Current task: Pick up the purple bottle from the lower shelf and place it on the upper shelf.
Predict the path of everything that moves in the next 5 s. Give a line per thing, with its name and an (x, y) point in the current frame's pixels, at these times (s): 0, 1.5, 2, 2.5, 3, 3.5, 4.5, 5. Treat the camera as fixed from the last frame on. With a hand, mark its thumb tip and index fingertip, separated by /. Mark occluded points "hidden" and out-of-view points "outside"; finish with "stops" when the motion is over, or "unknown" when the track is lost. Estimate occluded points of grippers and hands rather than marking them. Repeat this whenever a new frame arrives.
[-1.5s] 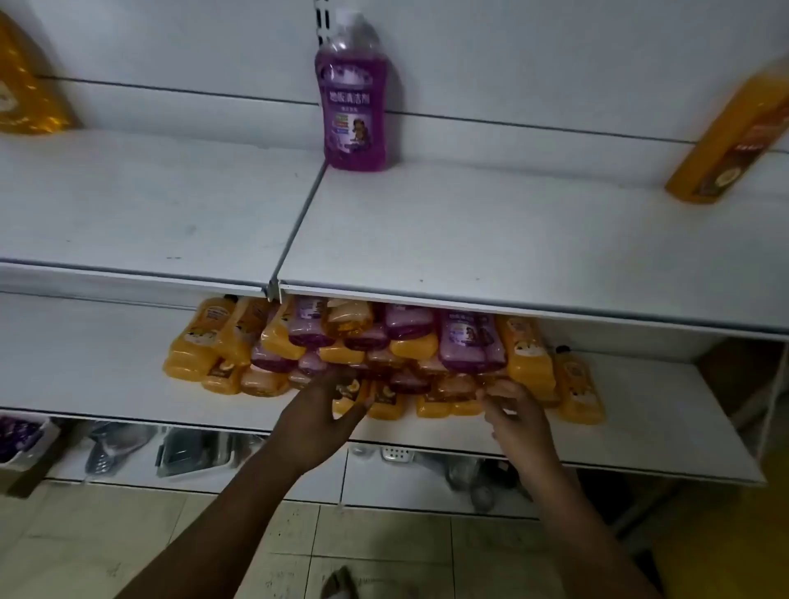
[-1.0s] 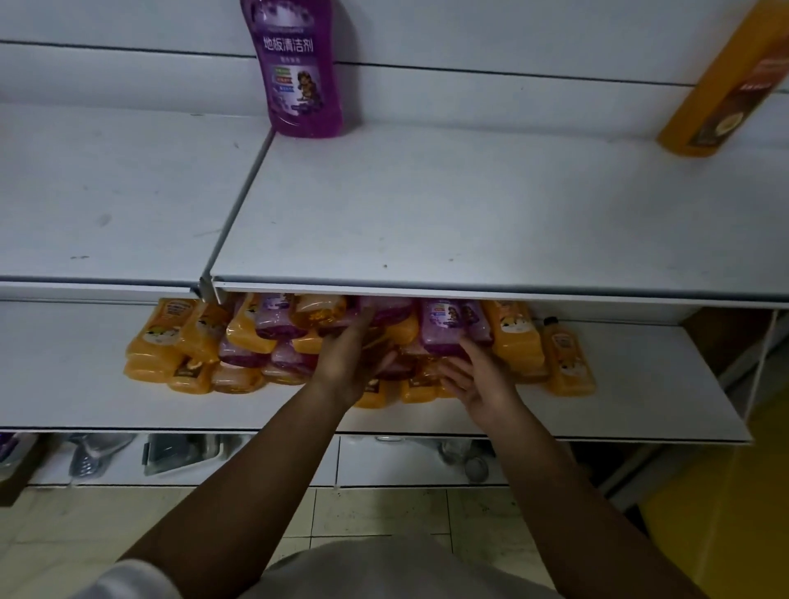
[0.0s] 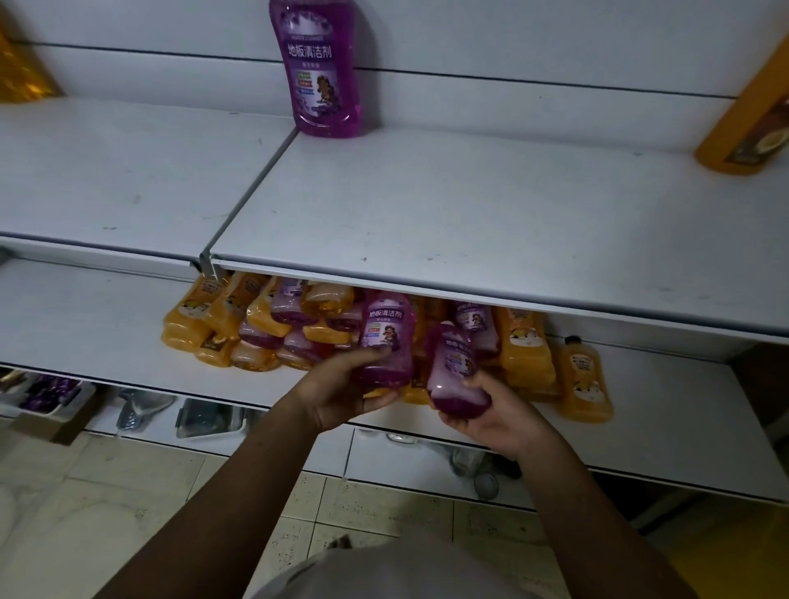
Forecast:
purple floor cleaner bottle: (387, 338) outside outside (385, 24) (396, 37) (396, 68) (402, 77) (406, 70)
purple floor cleaner bottle: (455, 368) (195, 153) outside (472, 5) (484, 32) (471, 70) (478, 74) (479, 76)
left hand: (394, 357)/(393, 346) (27, 285)/outside outside outside (406, 20)/outside (387, 29)/outside (381, 79)/outside (363, 57)/outside
right hand: (450, 387)/(446, 376) (194, 237)/(246, 116) outside (445, 38)/outside (460, 63)/(499, 8) (451, 97)/(489, 41) (446, 121)/outside (465, 68)/outside

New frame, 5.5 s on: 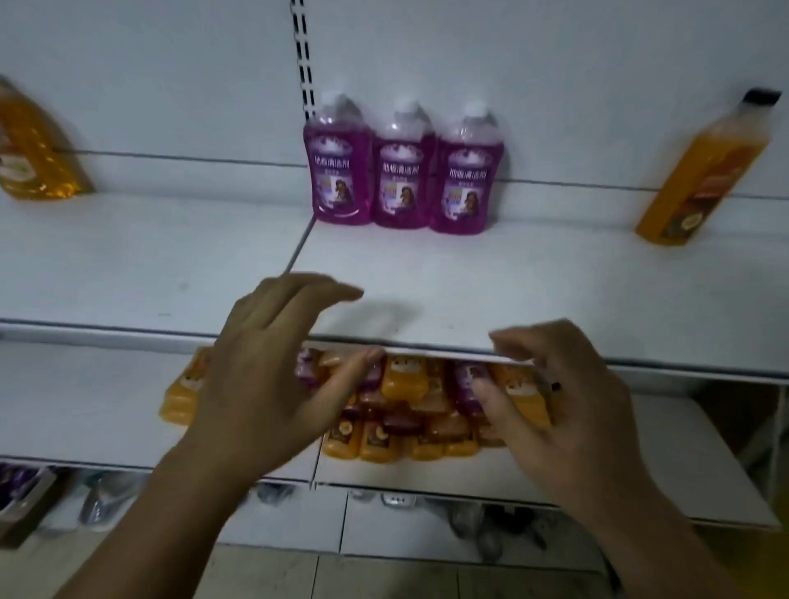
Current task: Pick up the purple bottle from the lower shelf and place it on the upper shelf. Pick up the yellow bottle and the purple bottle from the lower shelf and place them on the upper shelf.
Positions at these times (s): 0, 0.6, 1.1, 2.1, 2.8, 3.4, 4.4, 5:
yellow bottle with white cap: hidden (337, 360) (344, 356) (329, 433) (184, 329) (228, 193) (179, 206) outside
purple floor cleaner bottle: (469, 384) (469, 384) (465, 390) (454, 450) (386, 319) (328, 171) (332, 183) (332, 183)
left hand: (371, 348)/(357, 297) (328, 390)/(307, 388) (363, 365)/(333, 343) (346, 472)/(340, 427) (231, 379)/(196, 312) (253, 241)/(224, 173) (211, 221)/(154, 159) outside
right hand: (477, 379)/(492, 344) (469, 406)/(496, 407) (458, 393)/(485, 394) (445, 502)/(443, 446) (371, 380)/(398, 279) (312, 204)/(346, 146) (312, 178)/(343, 139) (123, 321)/(121, 254)

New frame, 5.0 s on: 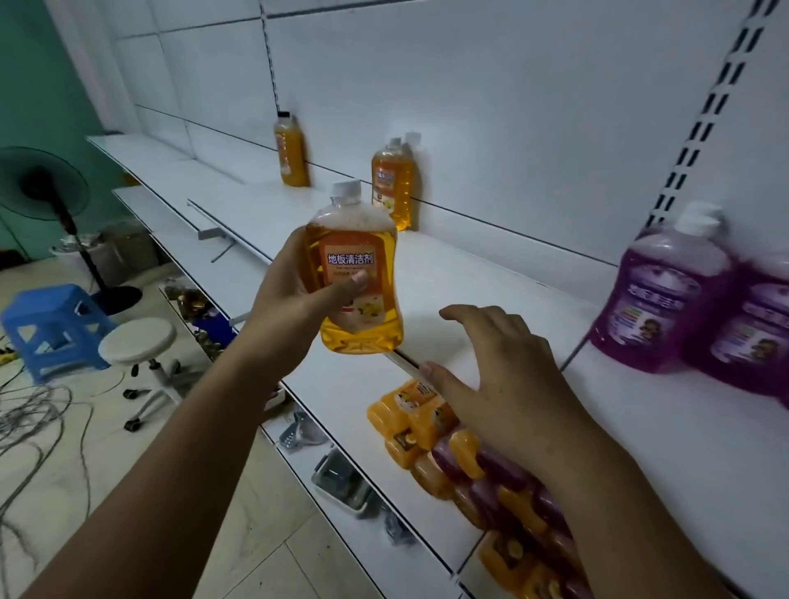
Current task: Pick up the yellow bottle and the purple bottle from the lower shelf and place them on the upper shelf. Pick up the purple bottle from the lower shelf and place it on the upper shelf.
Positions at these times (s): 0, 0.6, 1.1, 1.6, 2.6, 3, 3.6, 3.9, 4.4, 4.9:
yellow bottle with white cap: (353, 272) (358, 174) (421, 175) (428, 197) (428, 196) (424, 202) stops
left hand: (365, 275)/(340, 232) (353, 161)/(349, 131) (411, 169)/(420, 131) (422, 183)/(429, 146) (416, 193)/(397, 129) (365, 201)/(362, 154) (326, 407)/(333, 402) (444, 463)/(445, 448) (505, 451)/(491, 455) (520, 447)/(497, 457)
right hand: (422, 358)/(441, 301) (324, 277)/(345, 253) (325, 278)/(342, 262) (328, 277)/(345, 262) (329, 275)/(346, 260) (334, 274)/(354, 252) (447, 464)/(445, 473) (533, 545)/(534, 544) (554, 506)/(540, 516) (563, 481)/(543, 497)

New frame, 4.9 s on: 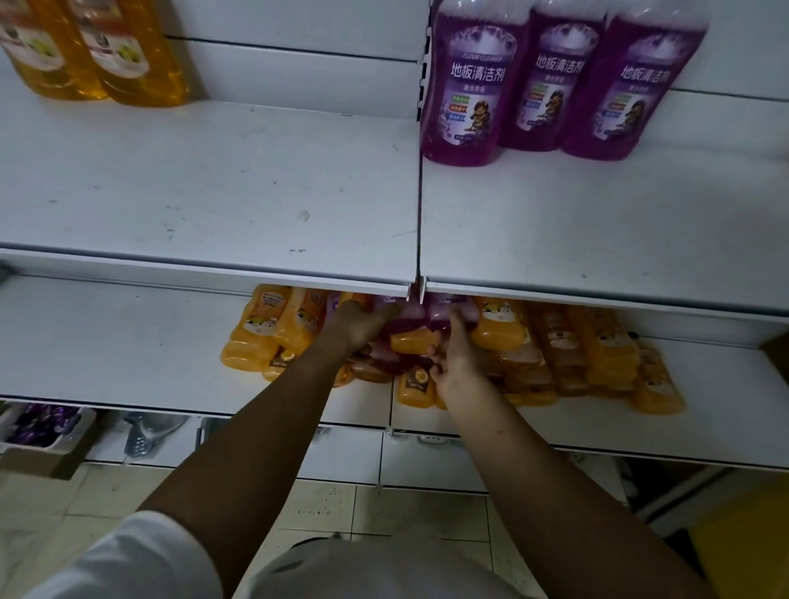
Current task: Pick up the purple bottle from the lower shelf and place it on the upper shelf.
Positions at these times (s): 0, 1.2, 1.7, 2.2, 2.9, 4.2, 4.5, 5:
purple floor cleaner bottle: (397, 312) (366, 395) (474, 407) outside (595, 73) (565, 84) (563, 90) (563, 90)
purple floor cleaner bottle: (451, 312) (480, 414) (677, 421) outside (685, 87) (658, 96) stops
left hand: (400, 299)/(382, 320) (380, 451)/(380, 387) (565, 498)/(464, 352) (750, 35)/outside (619, 89)/outside (543, 95)/outside (541, 96)/outside (496, 402)/(447, 367)
right hand: (444, 304)/(433, 327) (460, 479)/(457, 424) (635, 473)/(632, 393) outside (660, 114)/(732, 40) (638, 129)/(703, 53) (696, 87)/(788, 24) (655, 390)/(651, 359)

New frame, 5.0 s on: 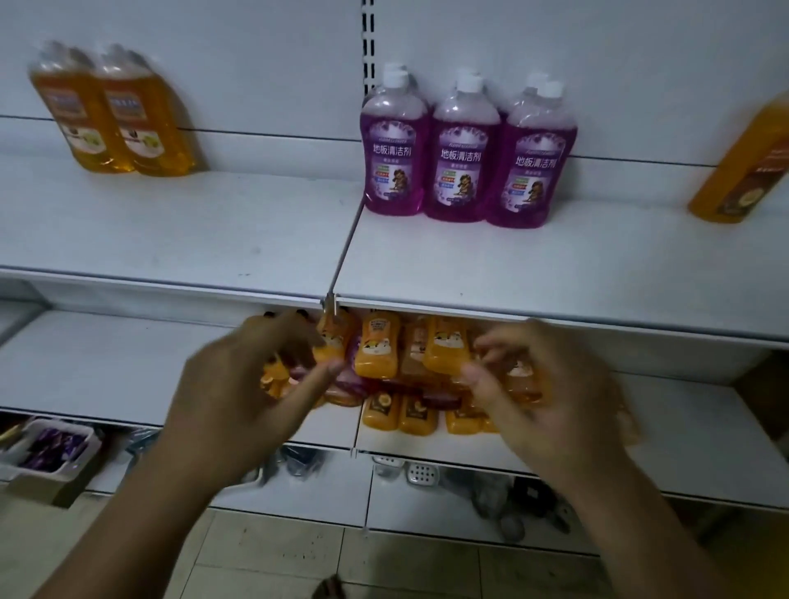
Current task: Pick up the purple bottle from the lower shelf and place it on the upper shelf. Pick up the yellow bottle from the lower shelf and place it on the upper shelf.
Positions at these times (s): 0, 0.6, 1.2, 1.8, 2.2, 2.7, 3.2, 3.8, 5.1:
orange bottle with black cap: (330, 336) (327, 339) (315, 361) (196, 440) outside outside outside outside outside
orange bottle with black cap: (448, 345) (442, 345) (451, 373) (320, 428) (129, 418) outside outside outside outside
left hand: (342, 368)/(325, 351) (336, 352)/(317, 332) (316, 359)/(304, 347) (205, 486)/(209, 437) outside outside outside outside outside
right hand: (467, 366)/(479, 348) (423, 359)/(469, 335) (429, 402)/(464, 368) (309, 499)/(321, 425) (131, 463)/(142, 415) outside outside outside outside

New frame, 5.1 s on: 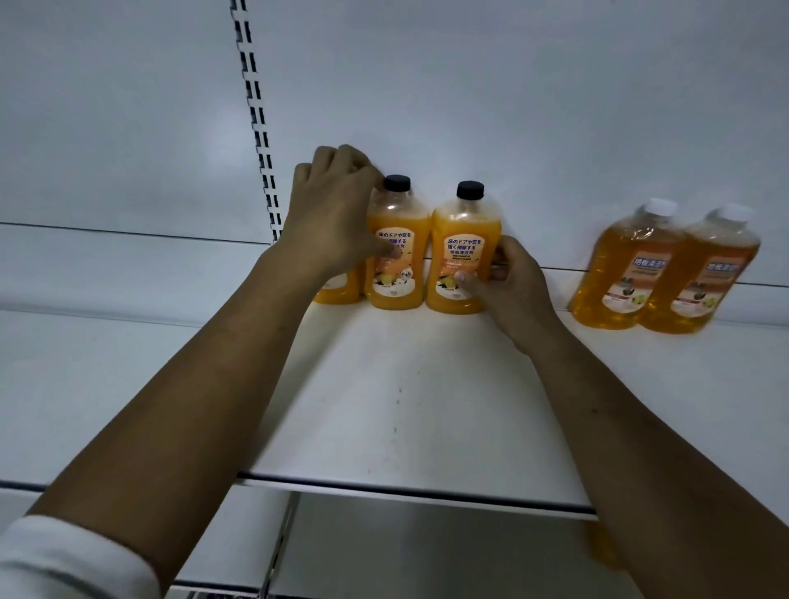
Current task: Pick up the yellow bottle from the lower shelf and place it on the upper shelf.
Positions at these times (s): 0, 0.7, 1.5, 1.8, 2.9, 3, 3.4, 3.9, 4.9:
orange bottle with black cap: (397, 246) (392, 247) (377, 244) (377, 244) hidden hidden hidden hidden hidden
left hand: (399, 247)/(381, 184) (374, 268)/(316, 182) (344, 253)/(304, 184) (406, 329)/(389, 262) outside outside outside outside outside
right hand: (456, 270)/(477, 240) (443, 276)/(480, 240) (476, 238)/(510, 216) (475, 314)/(502, 271) unknown

